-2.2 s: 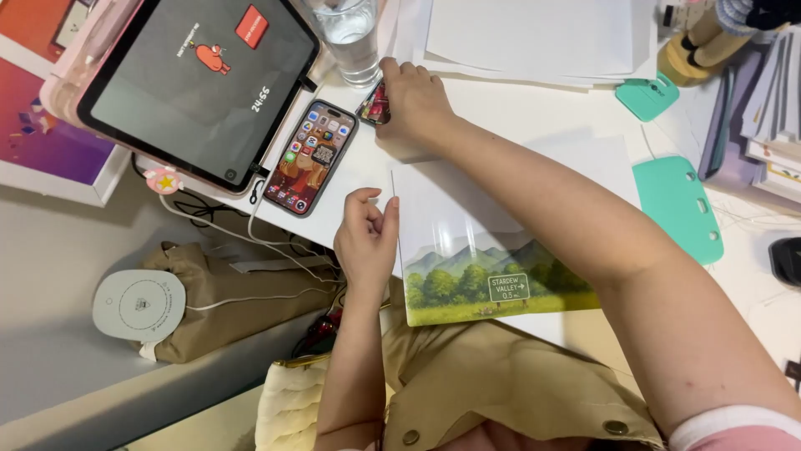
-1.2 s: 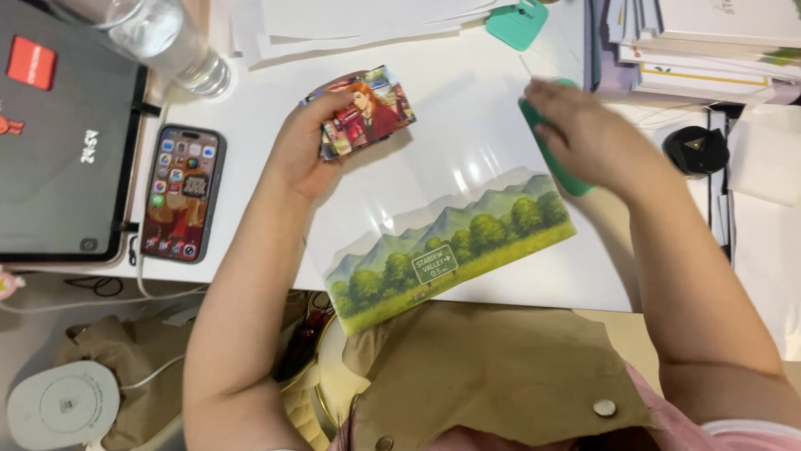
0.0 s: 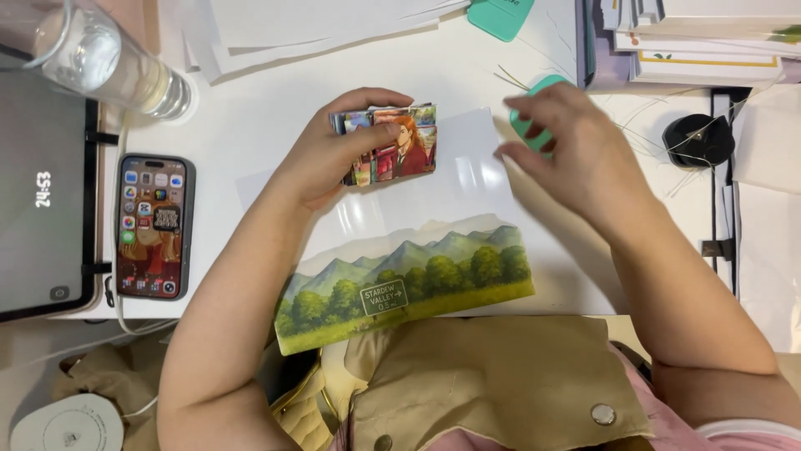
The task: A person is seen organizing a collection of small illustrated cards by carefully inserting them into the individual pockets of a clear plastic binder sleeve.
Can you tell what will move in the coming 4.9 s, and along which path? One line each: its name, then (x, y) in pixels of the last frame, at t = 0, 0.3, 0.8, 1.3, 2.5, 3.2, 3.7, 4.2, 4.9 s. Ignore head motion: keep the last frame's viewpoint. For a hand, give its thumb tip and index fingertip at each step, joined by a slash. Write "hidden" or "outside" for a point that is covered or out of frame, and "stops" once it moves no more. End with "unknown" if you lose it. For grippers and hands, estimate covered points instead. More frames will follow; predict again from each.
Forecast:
stack of illustrated cards: (386, 144) (371, 139) (376, 152) (384, 165) (388, 166) (394, 163) (387, 166) (370, 156) (378, 147)
clear sleeve with landscape print: (390, 232) (392, 221) (405, 225) (415, 231) (414, 239) (402, 236) stops
card of long orange-haired man: (403, 145) (392, 143) (390, 159) (398, 170) (399, 170) (415, 162) (405, 161) (448, 141) (472, 172)
left hand: (401, 128)/(406, 108) (381, 129)/(386, 98) (387, 141)/(400, 107) (393, 160)/(406, 121) (393, 150)/(407, 114) (405, 155)/(410, 119) (383, 179)/(409, 120) (392, 149)/(396, 114) (390, 130)/(393, 110)
right hand: (502, 149)/(505, 104) (497, 147)/(498, 107) (497, 155)/(494, 122) (506, 136)/(509, 118) (500, 102)/(531, 128) (420, 192)/(427, 113) (419, 202)/(417, 116) (453, 179)/(470, 98) (492, 203)/(481, 138)

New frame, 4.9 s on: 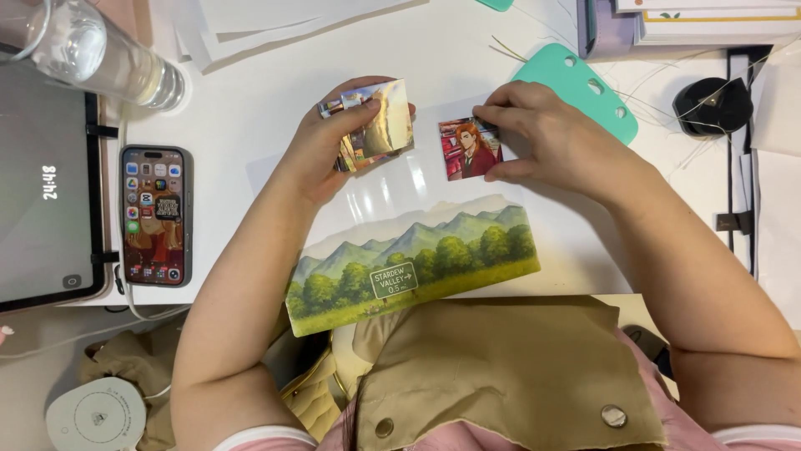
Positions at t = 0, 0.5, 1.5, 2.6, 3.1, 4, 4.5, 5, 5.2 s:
stack of illustrated cards: (369, 125) (375, 130) (375, 137) (369, 149) (368, 145) (369, 143) (367, 146) (306, 106) (321, 112)
card of long orange-haired man: (471, 148) (474, 134) hidden (470, 137) (472, 135) (478, 180) stops
card of mustached man with glasses: (379, 119) (383, 127) (391, 133) (435, 150) (406, 110) (407, 107) (407, 115) (409, 151) (411, 151)
card of blue-haired woman: hidden hidden hidden (372, 156) (375, 148) (376, 146) (374, 149) (312, 106) (326, 111)
left hand: (380, 106)/(384, 86) (391, 110)/(401, 93) (389, 116)/(395, 91) (399, 150)/(408, 110) (392, 128)/(388, 106) (394, 126)/(388, 106) (393, 132)/(389, 108) (299, 66)/(309, 57) (329, 74)/(338, 70)
right hand: (492, 180)/(478, 112) (502, 164)/(471, 104) (414, 168)/(401, 94) (451, 182)/(454, 115) (485, 166)/(468, 102) (496, 216)/(477, 158) (432, 150)/(419, 91) (437, 177)/(417, 139) (440, 177)/(423, 137)

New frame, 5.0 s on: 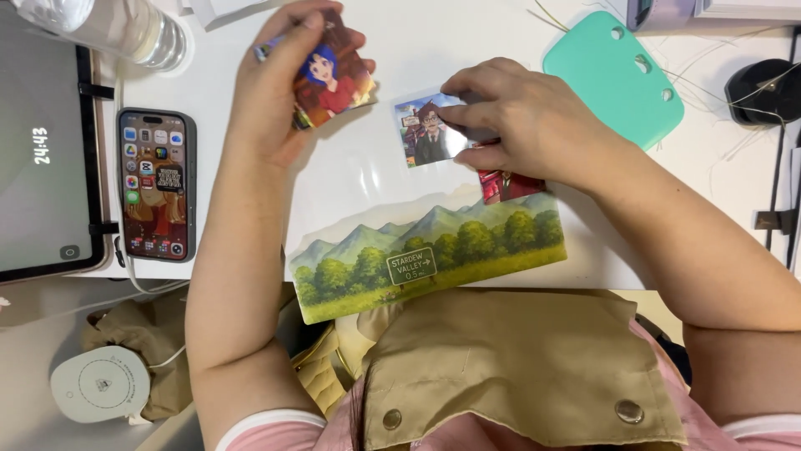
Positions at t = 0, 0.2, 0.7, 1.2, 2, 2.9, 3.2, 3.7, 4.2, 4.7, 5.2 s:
stack of illustrated cards: (325, 73) (340, 81) (348, 78) (383, 130) (388, 119) (381, 112) (381, 114) (381, 109) stops
card of blue-haired woman: (332, 73) (346, 79) (355, 75) (449, 129) (501, 250) (474, 241) (480, 240) (520, 234) (527, 232) stops
card of red-haired woman in overalls: hidden hidden hidden (385, 133) (395, 124) (388, 116) (388, 118) (388, 114) stops
left hand: (320, 26)/(331, 15) (351, 36)/(360, 32) (350, 73)/(351, 26) (422, 126)/(427, 93) (417, 102)/(419, 81) (406, 92)/(411, 73) (407, 92)/(412, 74) (406, 90)/(411, 71) (401, 84)/(406, 65) (404, 86)/(406, 65) (401, 90)/(404, 55)
right hand: (460, 158)/(442, 116) (463, 159)/(448, 114) (462, 163)/(447, 93) (451, 156)/(462, 76) (517, 278)/(504, 210) (492, 271)/(481, 206) (498, 273)/(483, 205) (536, 266)/(534, 197) (541, 264)/(537, 194) (546, 260)/(535, 198) (552, 271)/(536, 200)

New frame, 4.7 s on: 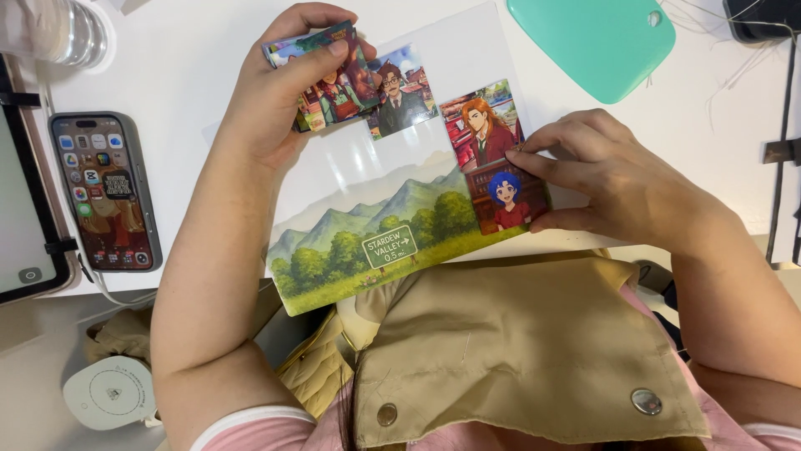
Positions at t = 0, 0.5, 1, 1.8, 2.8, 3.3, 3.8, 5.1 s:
stack of illustrated cards: (322, 76) (325, 74) (331, 110) (275, 91) (313, 93) (307, 113) (206, 226) (237, 240)
card of red-haired woman in overalls: (332, 81) (334, 79) (377, 96) (418, 166) (422, 162) (411, 170) stops
card of purple-haired woman: hidden hidden hidden (283, 91) (321, 90) (344, 107) (305, 115) (236, 156)
card of blond man in blue jacket: hidden hidden hidden hidden hidden hidden (216, 225) (249, 236)
left hand: (345, 49)/(345, 24) (343, 54)/(340, 12) (370, 99)/(368, 44) (289, 50)/(297, 28) (329, 86)/(329, 23) (341, 89)/(340, 50) (162, 200)/(180, 163) (231, 225)/(205, 173)
right hand: (532, 225)/(513, 158) (539, 235)/(513, 161) (417, 133)/(380, 55) (451, 195)/(424, 134) (449, 203)/(430, 132) (381, 133)/(351, 35) (342, 147)/(299, 63) (315, 236)/(227, 183)

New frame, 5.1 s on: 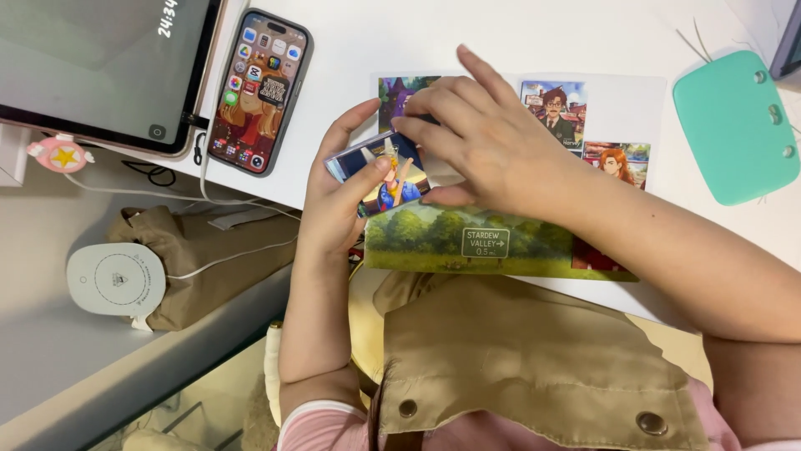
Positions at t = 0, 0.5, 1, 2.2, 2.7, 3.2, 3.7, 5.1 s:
stack of illustrated cards: (376, 173) (370, 165) (368, 157) (372, 156) (386, 173) (376, 166) (377, 165) (352, 176)
card of blond man in blue jacket: (387, 174) (454, 167) (479, 169) (469, 234) stops
card of man in black hoodie: hidden (379, 166) (376, 157) (379, 156) (400, 174) (480, 112) (476, 113) (475, 101)
card of brown-haired man in green jacket: hidden hidden hidden hidden hidden (391, 168) (394, 162) (410, 182)
left hand: (387, 156)/(376, 106) (368, 137)/(368, 112) (361, 132)/(361, 100) (371, 145)/(363, 94) (399, 159)/(388, 113) (375, 135)/(379, 103) (381, 136)/(378, 99) (370, 150)/(368, 116)
right hand: (429, 202)/(399, 121) (476, 208)/(480, 122) (500, 212)/(505, 130) (490, 285)/(493, 194) (425, 205)/(412, 136) (493, 155)/(510, 71) (497, 156)/(500, 81) (428, 206)/(414, 141)

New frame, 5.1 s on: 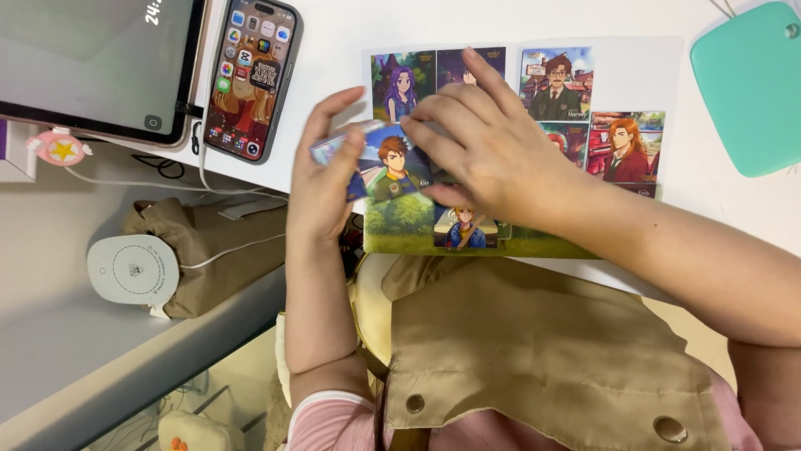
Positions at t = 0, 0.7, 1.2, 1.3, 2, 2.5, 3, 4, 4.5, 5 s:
stack of illustrated cards: (344, 160) (326, 168) (328, 168) (328, 168) (364, 185) (351, 180) (367, 180) (385, 166) (391, 166) (423, 185)
card of brown-haired man in green jacket: (394, 163) (401, 157) (405, 155) (405, 155) (407, 148) stops
card of man in blue hoodie: (347, 165) (334, 171) (335, 171) (335, 170) (374, 186) (458, 177) (496, 150) (565, 198) (560, 226) (557, 224)
left hand: (359, 132)/(358, 98) (319, 142)/(314, 110) (318, 140)/(316, 109) (317, 141)/(316, 108) (367, 164)/(364, 125) (344, 155)/(349, 119) (345, 149)/(372, 124) (372, 141)/(388, 118) (382, 142)/(393, 118) (431, 174)/(437, 134)
right hand: (425, 189)/(406, 121) (424, 196)/(420, 139) (425, 191)/(418, 131) (426, 191)/(419, 131) (409, 218)/(394, 139) (469, 206)/(478, 135) (513, 195)/(521, 111) (575, 235)/(597, 174) (565, 259)/(588, 207) (515, 254)/(531, 186)

